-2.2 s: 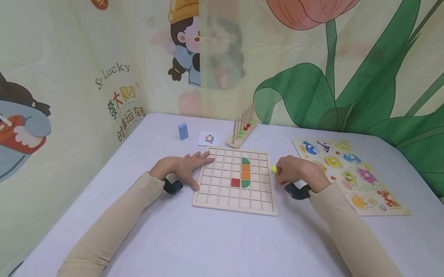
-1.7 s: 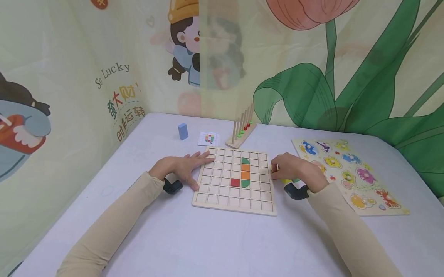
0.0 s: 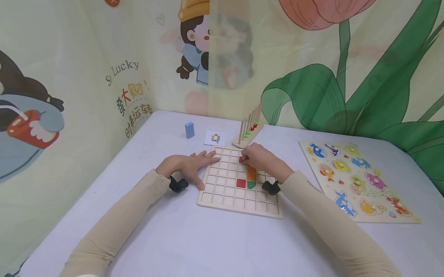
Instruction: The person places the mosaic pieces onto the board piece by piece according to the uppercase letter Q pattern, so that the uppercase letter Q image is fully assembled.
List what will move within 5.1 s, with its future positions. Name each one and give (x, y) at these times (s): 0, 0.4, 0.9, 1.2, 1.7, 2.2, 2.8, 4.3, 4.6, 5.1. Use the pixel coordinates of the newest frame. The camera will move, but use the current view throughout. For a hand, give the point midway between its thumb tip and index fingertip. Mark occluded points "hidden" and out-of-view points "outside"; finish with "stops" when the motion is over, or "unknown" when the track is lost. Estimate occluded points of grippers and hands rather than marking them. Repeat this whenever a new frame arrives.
yellow quarter-circle tile: (281, 172) (281, 172) (281, 172) (281, 172) (280, 170) (282, 168) (277, 164) (235, 158) stops
right hand: (242, 164) (241, 164) (252, 161) (273, 162) (276, 171) (277, 171) (276, 163) (235, 158) (234, 160) (233, 163)

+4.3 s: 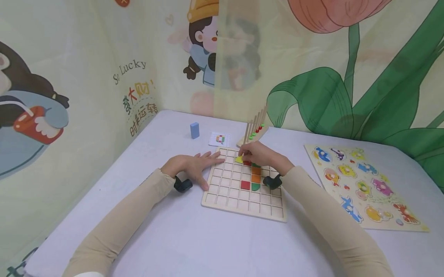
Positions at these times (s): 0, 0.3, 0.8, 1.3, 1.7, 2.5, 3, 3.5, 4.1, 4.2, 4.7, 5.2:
green square tile: (295, 179) (295, 179) (295, 179) (295, 179) (295, 179) (292, 175) (292, 176) (291, 174) (279, 162) (275, 162) (256, 163) (240, 166)
right hand: (240, 159) (239, 161) (238, 164) (245, 165) (270, 162) (290, 177) (292, 177) (292, 178) (279, 166) (275, 166) (256, 168) (240, 170)

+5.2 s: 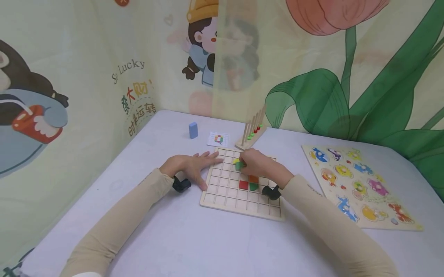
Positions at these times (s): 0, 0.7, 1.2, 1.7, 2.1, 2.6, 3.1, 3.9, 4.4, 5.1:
right hand: (239, 170) (237, 172) (235, 172) (236, 173) (242, 171) (257, 172) (285, 175) (303, 187) (304, 185) (300, 183)

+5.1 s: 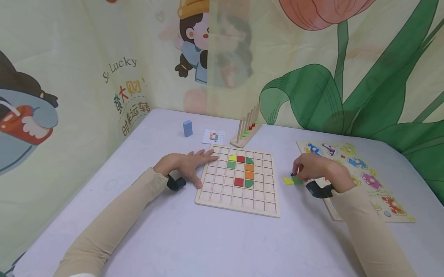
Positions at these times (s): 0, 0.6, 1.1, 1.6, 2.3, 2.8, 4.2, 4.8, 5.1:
green square tile: (297, 180) (296, 179) (287, 168) (268, 163) (232, 166) (230, 171) stops
right hand: (294, 179) (292, 178) (286, 168) (267, 163) (231, 168) (228, 172) (227, 175) (234, 177) (242, 176)

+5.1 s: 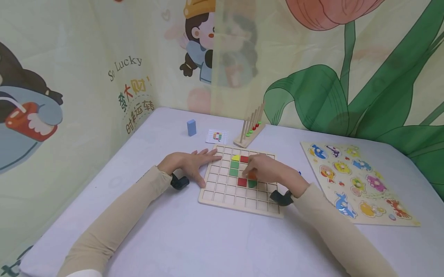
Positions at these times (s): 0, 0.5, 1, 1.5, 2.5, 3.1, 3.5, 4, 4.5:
yellow quarter-circle tile: (290, 183) (290, 183) (288, 182) (286, 175) (285, 179) (277, 169) (262, 170) (239, 174) (231, 177)
right hand: (245, 176) (281, 174) (286, 184) (284, 178) (284, 182) (278, 175) (262, 175) (240, 181) (233, 183)

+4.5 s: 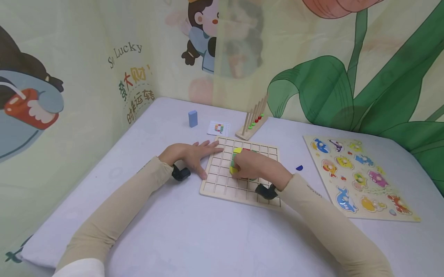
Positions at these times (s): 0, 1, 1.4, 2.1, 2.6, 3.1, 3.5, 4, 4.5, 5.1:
dark blue semicircle tile: (300, 168) (300, 168) (300, 168) (300, 168) (298, 168) (297, 166) (287, 167) (259, 185) (251, 184) hidden
right hand: (235, 177) (235, 175) (236, 177) (286, 157) (299, 167) (296, 169) (286, 171) (259, 188) (252, 191) unknown

